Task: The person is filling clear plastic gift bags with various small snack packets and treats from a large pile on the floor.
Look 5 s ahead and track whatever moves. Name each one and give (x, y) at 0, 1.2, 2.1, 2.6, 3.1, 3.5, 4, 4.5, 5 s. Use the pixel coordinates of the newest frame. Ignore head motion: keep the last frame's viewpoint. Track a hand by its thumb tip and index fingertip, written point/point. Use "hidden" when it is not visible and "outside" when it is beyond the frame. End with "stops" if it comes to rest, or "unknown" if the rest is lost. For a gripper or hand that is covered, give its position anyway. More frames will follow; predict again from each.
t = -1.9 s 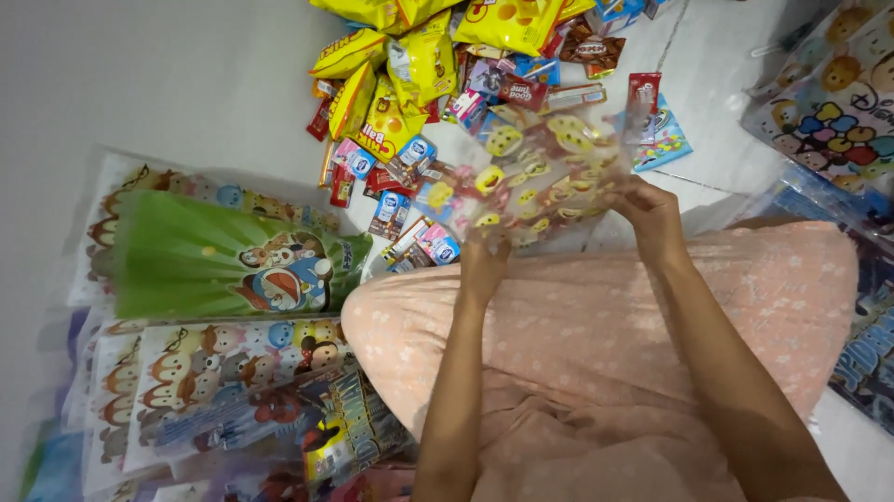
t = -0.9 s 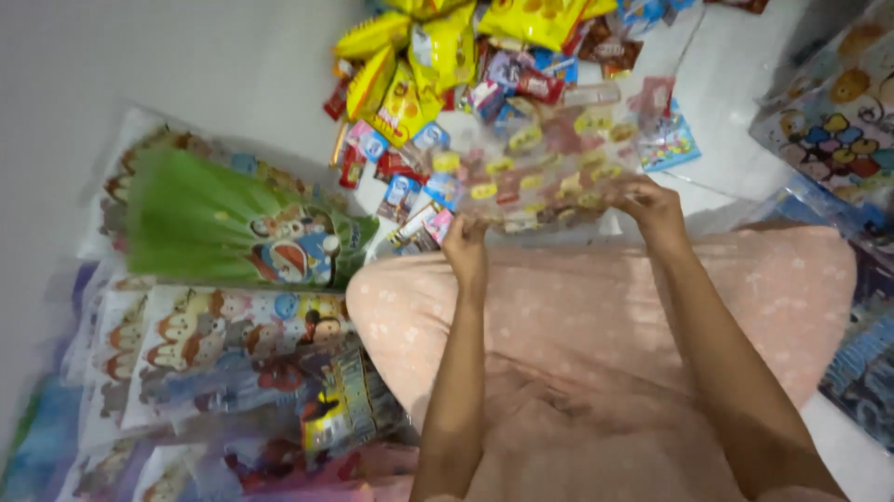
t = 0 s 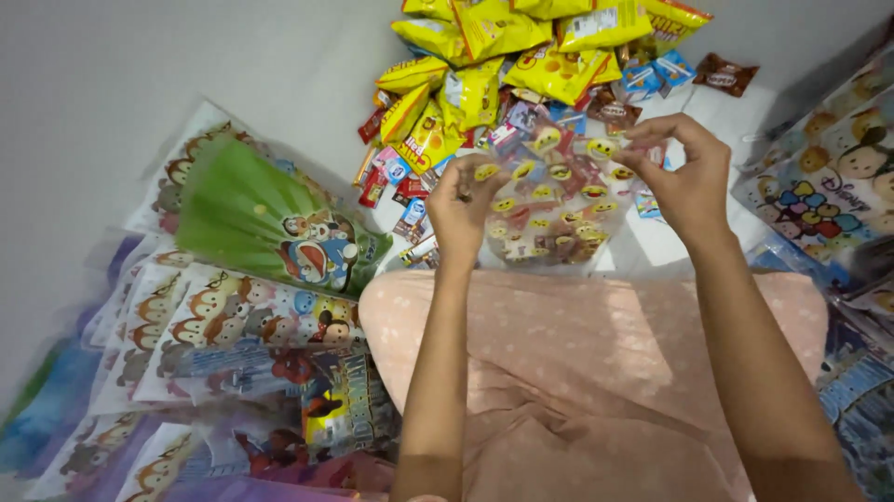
clear emoji-print gift bag: (552, 192) (570, 205) (562, 175) (552, 182) (542, 218) (549, 220) (536, 212) (532, 205) (577, 167)
yellow Chiki Balls snack packet: (556, 70) (556, 70) (567, 69) (646, 12) (603, 147) (567, 179) (537, 199) (542, 225) (590, 189)
left hand: (510, 177)/(489, 162) (510, 239)/(511, 235) (489, 222)/(500, 180) (488, 209)/(502, 180) (468, 212)/(484, 185) (474, 213)/(489, 184) (471, 213)/(488, 183) (461, 200)/(482, 183) (448, 204)/(424, 147)
right hand: (612, 158)/(631, 137) (603, 140)/(610, 143) (584, 92)/(587, 96) (726, 56)/(755, 25) (704, 119)/(697, 100) (634, 152)/(632, 133) (616, 146)/(565, 147) (555, 178)/(543, 129) (637, 116)/(648, 109)

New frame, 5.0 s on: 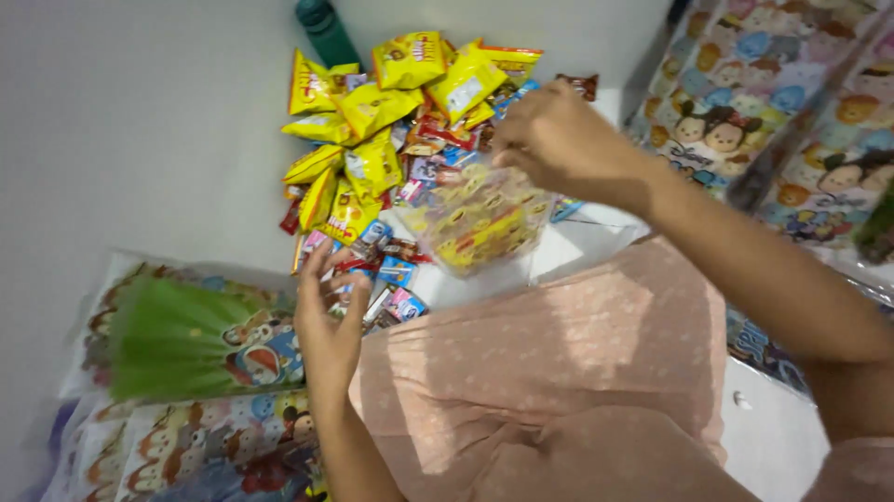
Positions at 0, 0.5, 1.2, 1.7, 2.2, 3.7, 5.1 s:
clear emoji-print gift bag: (478, 216) (681, 131) (804, 152) (754, 195) stops
yellow Chiki Balls snack packet: (489, 234) (658, 172) (758, 164) (750, 190) stops
Spider-Man gift bag: (761, 342) (761, 342) (761, 342) (761, 342) (853, 341) (467, 223) (485, 234)
left hand: (369, 284)/(332, 242) (422, 301)/(400, 265) (446, 309)/(433, 289) (468, 319)/(460, 294) (477, 317)/(470, 292) (465, 317)/(446, 286) (477, 300)/(477, 295)
right hand: (501, 166)/(508, 159) (759, 32)/(765, 20) (773, 86)/(805, 44) (765, 313)/(766, 302) (739, 357)/(746, 328) (565, 203)/(551, 212) (571, 294)/(542, 283)

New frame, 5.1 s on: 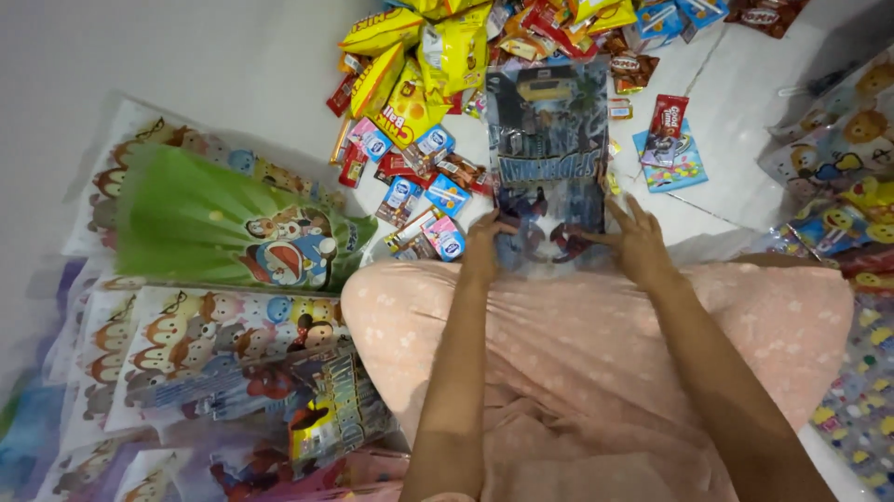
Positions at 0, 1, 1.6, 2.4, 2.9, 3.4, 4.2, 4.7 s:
Spider-Man gift bag: (549, 165) (535, 182) (539, 177) (560, 168) (617, 170) (627, 171) (591, 156) (597, 163)
small pink and blue milk carton: (446, 237) (446, 237) (446, 237) (452, 239) (420, 215) (563, 230) (533, 241) (526, 245)
left hand: (512, 234)/(514, 229) (532, 249)/(531, 237) (508, 246)/(525, 245) (470, 258)/(443, 222) (398, 201)/(419, 204) (561, 255)/(560, 213) (523, 241)/(526, 226) (520, 249)/(520, 225)
right hand: (616, 258)/(590, 237) (592, 251)/(603, 240) (589, 269)/(593, 216) (596, 237)/(587, 227) (594, 243)/(582, 226) (594, 247)/(582, 225) (600, 241)/(587, 227) (588, 259)/(579, 231)

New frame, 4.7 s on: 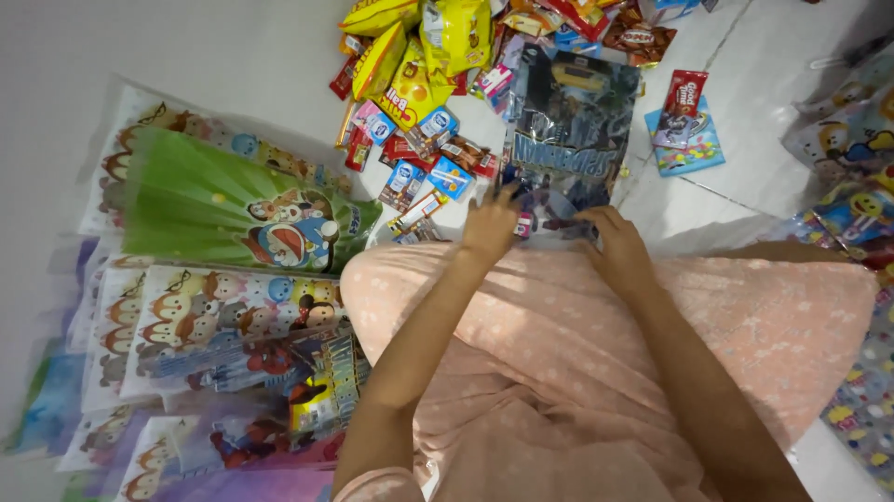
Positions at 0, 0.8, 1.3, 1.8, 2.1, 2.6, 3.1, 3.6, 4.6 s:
Spider-Man gift bag: (566, 146) (517, 136) (515, 137) (510, 137) (513, 128) (515, 123) (515, 136) (506, 124) (522, 117)
small pink and blue milk carton: (522, 224) (504, 227) (505, 227) (504, 226) (508, 221) (507, 218) (508, 225) hidden hidden
orange wafer bar: hidden (622, 175) (542, 210) (520, 222) (523, 218) (522, 215) (524, 218) hidden hidden
red snack packet: hidden (599, 125) (599, 125) (599, 125) (599, 125) (625, 124) (577, 190) (523, 212) (534, 202)
left hand: (517, 228)/(517, 203) (511, 239)/(505, 212) (513, 245)/(506, 211) (523, 238)/(517, 205) (526, 238)/(523, 207) (528, 235)/(524, 203) (526, 234)/(524, 205) (534, 231)/(532, 197) (544, 224)/(541, 183)
right hand: (584, 240)/(574, 211) (628, 195)/(646, 173) (548, 230)/(553, 194) (548, 233)/(527, 203) (603, 154)/(606, 138) (641, 133)/(646, 136) (603, 184)/(608, 182) (542, 205)/(543, 197) (659, 47)/(662, 48)

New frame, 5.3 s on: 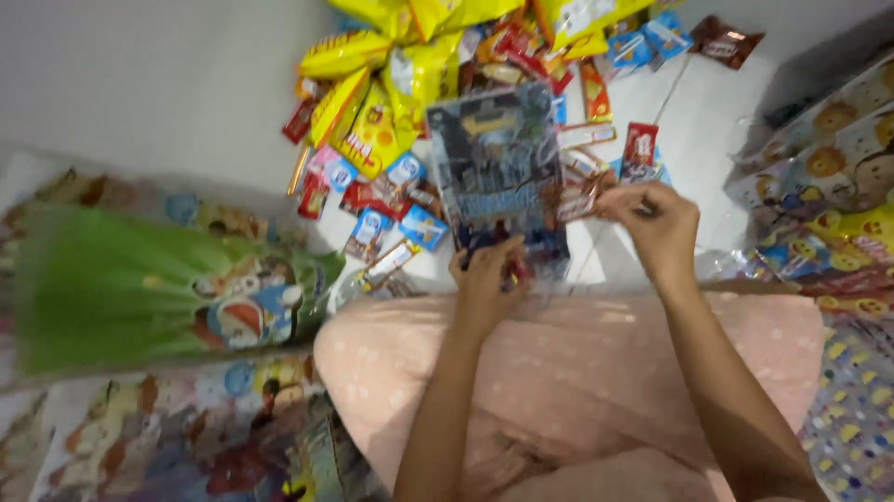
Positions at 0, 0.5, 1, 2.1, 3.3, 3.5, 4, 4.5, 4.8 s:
Spider-Man gift bag: (499, 188) (498, 204) (498, 209) (519, 218) (580, 272) (559, 213) (560, 183) (564, 188) (561, 191)
orange wafer bar: hidden hidden (519, 288) (528, 271) hidden hidden hidden hidden hidden
red snack packet: (517, 268) (520, 280) (534, 285) (548, 260) hidden hidden hidden hidden hidden
brown chocolate snack packet: (580, 199) (534, 286) (543, 290) (565, 261) hidden hidden hidden hidden hidden
left hand: (529, 290)/(521, 240) (530, 299)/(516, 252) (480, 310)/(490, 292) (460, 284)/(456, 285) (445, 228)/(419, 216) (492, 240)/(428, 184) (531, 283)/(511, 251) (507, 282)/(503, 278) (516, 278)/(505, 275)
right hand: (600, 205)/(607, 191) (539, 295)/(536, 289) (583, 297)/(571, 273) (603, 249)/(611, 252) (717, 174)/(741, 168) (634, 199)/(686, 140) (564, 283)/(580, 265) (590, 274)/(619, 262) (564, 302)/(580, 259)

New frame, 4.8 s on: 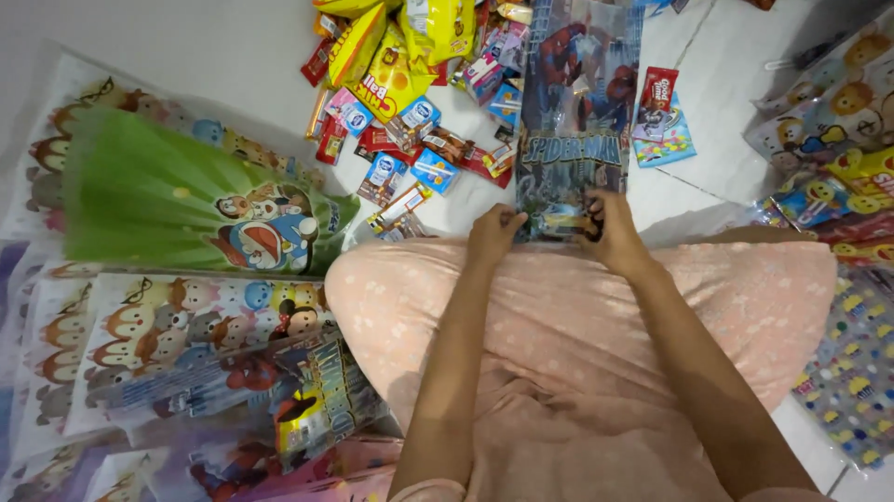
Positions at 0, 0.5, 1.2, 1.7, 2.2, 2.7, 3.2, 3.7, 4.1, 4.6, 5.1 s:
Spider-Man gift bag: (577, 123) (577, 125) (567, 129) (566, 138) (542, 143) (562, 131) (567, 130) (565, 126) (580, 134) (586, 125) (575, 130)
left hand: (525, 217)/(514, 216) (522, 201)/(513, 209) (520, 204)/(506, 195) (535, 219)/(518, 199) (549, 236)/(534, 213) (520, 211)/(515, 209) (515, 205)/(513, 205) (522, 201)/(513, 203) (560, 219)/(509, 190) (560, 221)/(518, 198) (548, 223)/(527, 196)
right hand: (573, 238)/(593, 194) (576, 241)/(589, 199) (573, 246)/(590, 201) (589, 237)/(595, 196) (595, 231)/(600, 201) (580, 223)/(584, 202) (587, 218)/(591, 202) (566, 210)/(592, 193) (592, 213)/(628, 195) (569, 215)/(594, 204) (577, 226)/(584, 210)

